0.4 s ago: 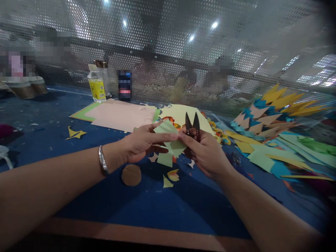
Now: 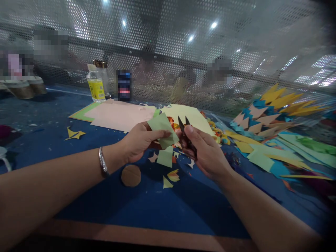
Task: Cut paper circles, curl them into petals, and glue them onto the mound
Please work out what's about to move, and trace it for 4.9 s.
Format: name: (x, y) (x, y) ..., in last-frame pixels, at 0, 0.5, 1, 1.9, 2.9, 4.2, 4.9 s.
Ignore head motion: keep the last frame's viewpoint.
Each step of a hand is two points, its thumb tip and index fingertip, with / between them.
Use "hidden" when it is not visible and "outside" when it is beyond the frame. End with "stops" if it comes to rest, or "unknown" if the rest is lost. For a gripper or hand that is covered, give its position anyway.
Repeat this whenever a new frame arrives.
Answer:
light green paper piece: (163, 130) (158, 122) (158, 122) (159, 124) (161, 130) (163, 134) (167, 139)
small dark scissors: (186, 134) (181, 137) (177, 133) (178, 133) (176, 133) stops
left hand: (174, 132)/(173, 127) (171, 126)/(168, 121) (172, 126)/(169, 122) (171, 127)/(168, 124) (173, 130)/(170, 129) (175, 135)/(172, 133) (174, 133)/(173, 134)
right hand: (184, 127)/(180, 140) (181, 130)/(178, 142) (177, 133)/(181, 146) (178, 134)/(184, 148) (177, 135)/(183, 149) (175, 136)/(182, 149) (176, 136)/(179, 148)

